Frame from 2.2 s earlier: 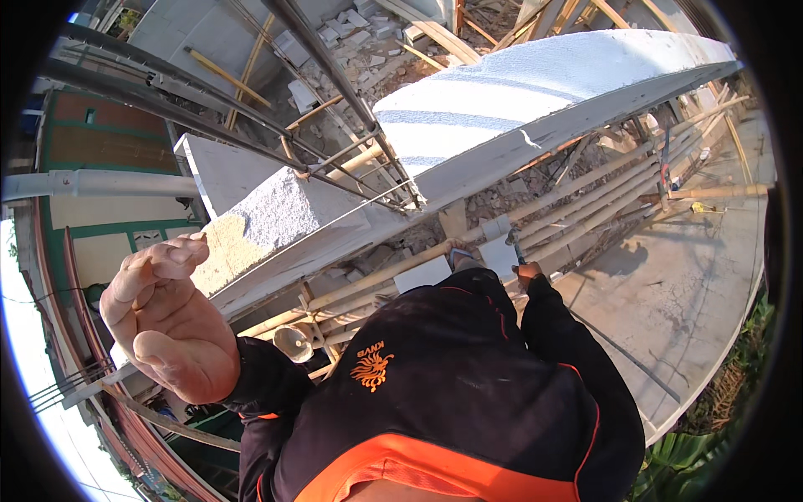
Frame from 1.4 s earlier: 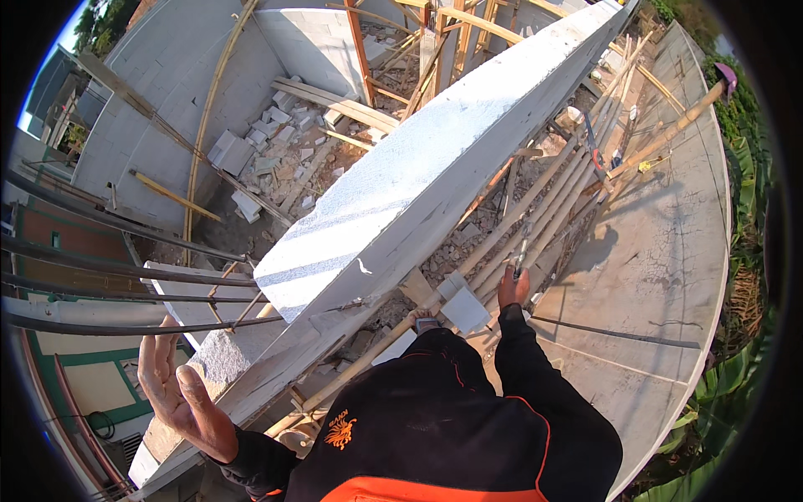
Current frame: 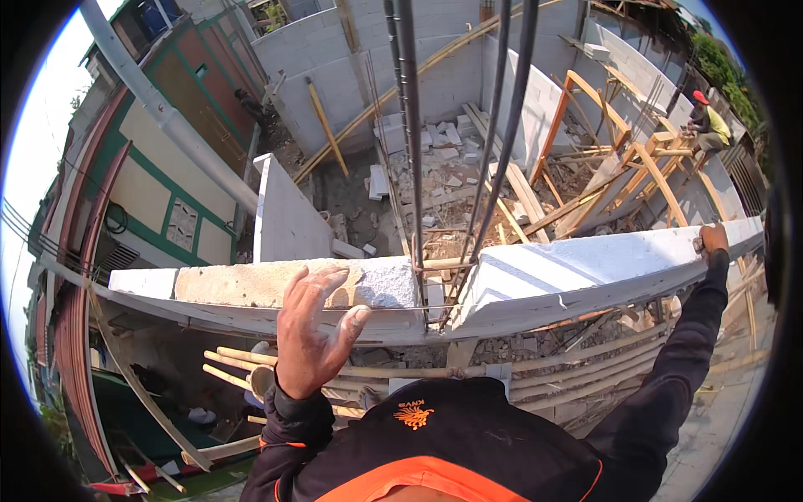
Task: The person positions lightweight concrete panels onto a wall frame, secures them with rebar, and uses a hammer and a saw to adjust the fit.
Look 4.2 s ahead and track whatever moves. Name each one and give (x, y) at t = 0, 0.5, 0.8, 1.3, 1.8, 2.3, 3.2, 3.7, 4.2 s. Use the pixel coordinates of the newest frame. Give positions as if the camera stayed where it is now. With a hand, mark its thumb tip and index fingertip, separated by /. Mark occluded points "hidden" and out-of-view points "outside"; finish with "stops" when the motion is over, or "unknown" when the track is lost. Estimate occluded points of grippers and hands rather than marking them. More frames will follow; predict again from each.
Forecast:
left hand: (360, 313)/(338, 277) (207, 309)/(212, 308) (165, 317)/(171, 315) (148, 314)/(153, 313) (133, 297)/(134, 293) (132, 297)/(129, 291) (142, 298)/(147, 296) (142, 299)/(145, 294) (132, 309)/(133, 300)

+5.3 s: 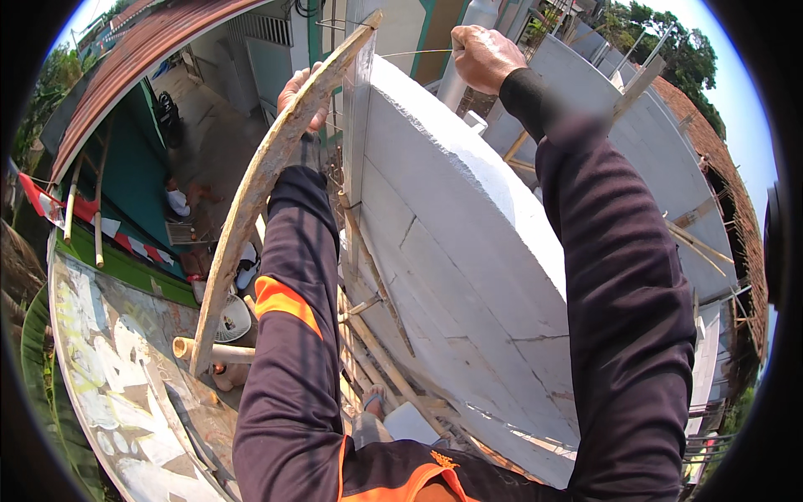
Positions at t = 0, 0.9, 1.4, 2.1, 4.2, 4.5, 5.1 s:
thin white string: (420, 51) (482, 24) (508, 33) (506, 46) outside outside outside
left hand: (288, 75)/(302, 72) (338, 71)/(331, 69) (376, 53)/(351, 64) (270, 110)/(276, 104) (666, 457)/(673, 435) (648, 448)/(654, 422) (633, 445)/(643, 420)
right hand: (466, 55)/(461, 56) (534, 29)/(531, 25) (560, 40)/(556, 44) (542, 55)/(534, 54) unknown

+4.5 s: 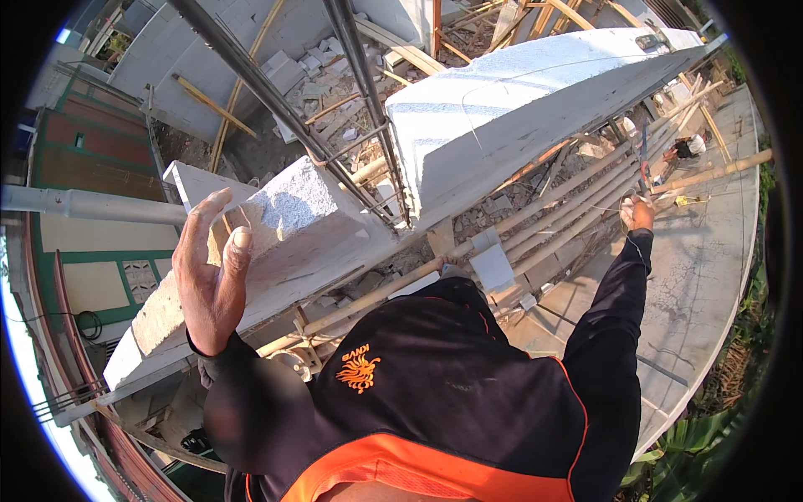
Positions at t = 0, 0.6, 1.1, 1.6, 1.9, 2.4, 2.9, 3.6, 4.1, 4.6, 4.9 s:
thin white string: (590, 216) (567, 210) (524, 276) (492, 279) stops
left hand: (242, 232)/(225, 196) (274, 225)/(243, 197) (314, 250)/(259, 175) unknown
right hand: (638, 198)/(637, 195) (608, 167)/(611, 171) outside outside outside outside outside outside outside outside outside

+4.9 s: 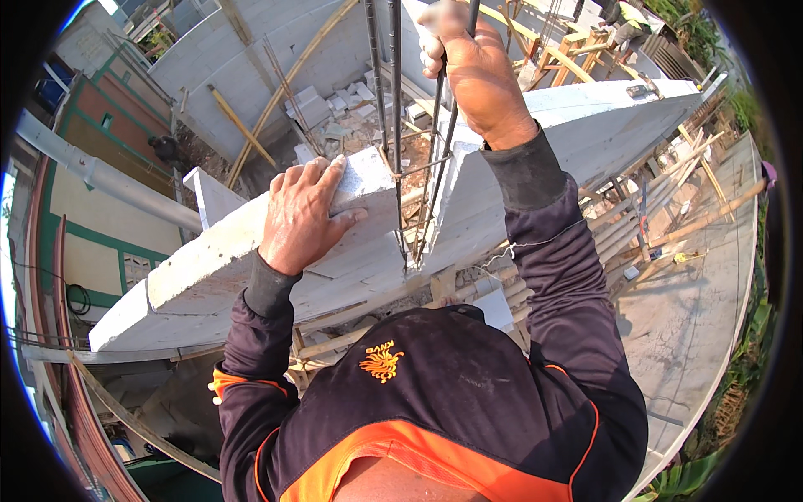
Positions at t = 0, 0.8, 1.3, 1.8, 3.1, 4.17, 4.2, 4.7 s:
claw hammer with green handle: (641, 90) (641, 90) (641, 90) (637, 80) (680, 101) (444, 164) (438, 166) (427, 184)
left hand: (355, 216)/(339, 160) (353, 217)/(339, 161) (339, 221)/(329, 160) (347, 223)/(322, 166) (385, 125)/(358, 98) (375, 106)/(351, 97) (376, 108)/(354, 95) (371, 111)/(340, 88)
right hand: (437, 21)/(417, 23) outside/(397, 6) (442, 42)/(484, 3) (628, 73)/(635, 76) (673, 134)/(678, 112) (482, 233)/(478, 187) (482, 233)/(476, 188) (472, 233)/(471, 195)

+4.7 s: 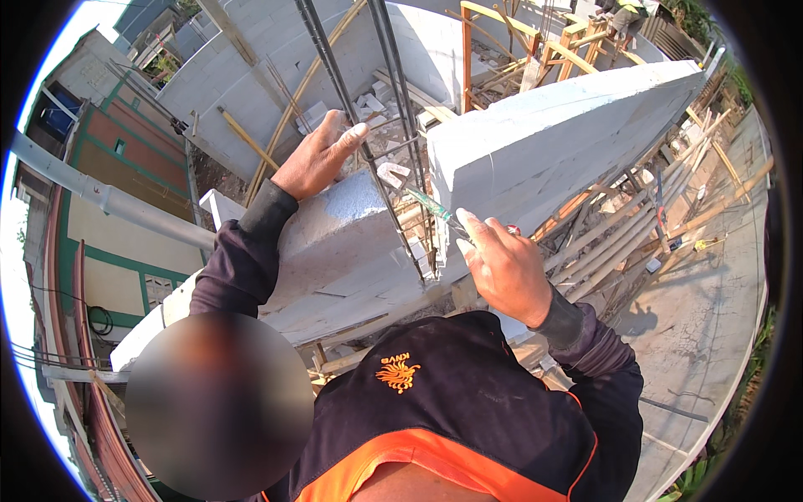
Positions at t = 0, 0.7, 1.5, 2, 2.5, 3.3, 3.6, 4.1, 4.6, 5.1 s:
claw hammer with green handle: (424, 201) (419, 190) (432, 196) (406, 201) (414, 202) (447, 198) (473, 151) (503, 147) (511, 168) (510, 165)
left hand: (362, 132)/(334, 110) (359, 131)/(332, 119) (363, 131)/(329, 117) (358, 133)/(325, 111) (358, 131)/(326, 114) (363, 130)/(333, 112) (376, 130)/(357, 121) (388, 128)/(366, 126) (383, 129)/(363, 127) (382, 130)/(363, 123)
right hand: (472, 249)/(468, 210) (426, 238)/(434, 209) (441, 241)/(449, 208) (431, 239)/(435, 207) (434, 245)/(437, 208) (463, 245)/(470, 208) (503, 201)/(503, 159) (525, 199)/(520, 158) (524, 217)/(526, 179) (523, 218)/(527, 180)

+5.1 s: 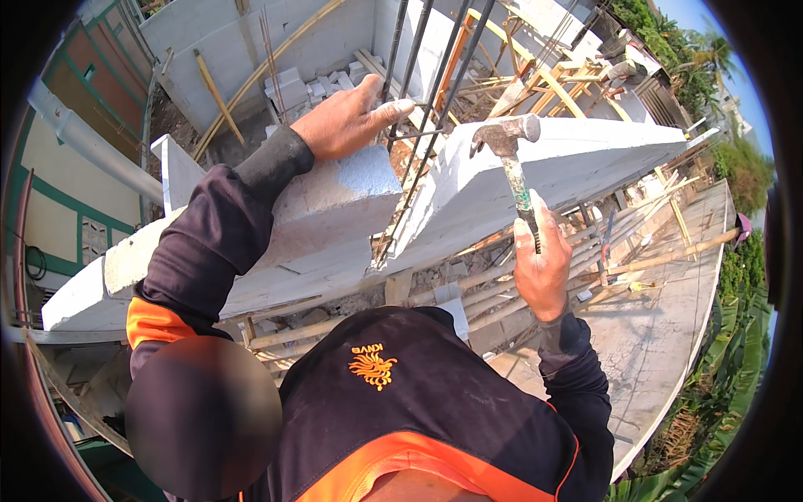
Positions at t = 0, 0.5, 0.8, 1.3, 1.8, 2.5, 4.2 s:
claw hammer with green handle: (516, 178) (505, 151) (524, 144) (505, 146) (475, 158) (615, 150) (618, 132)
left hand: (405, 109)/(375, 96) (407, 110)/(375, 97) (411, 116)/(377, 98) (408, 119)/(377, 91) (414, 106)/(383, 89) (409, 109)/(379, 100) (480, 252)/(474, 219)
right hand: (518, 229)/(530, 196) (521, 205)/(530, 169) (523, 200)/(534, 168) (516, 202)/(523, 170) (499, 222)/(499, 180) (601, 181)/(614, 162) (453, 362)/(454, 363)

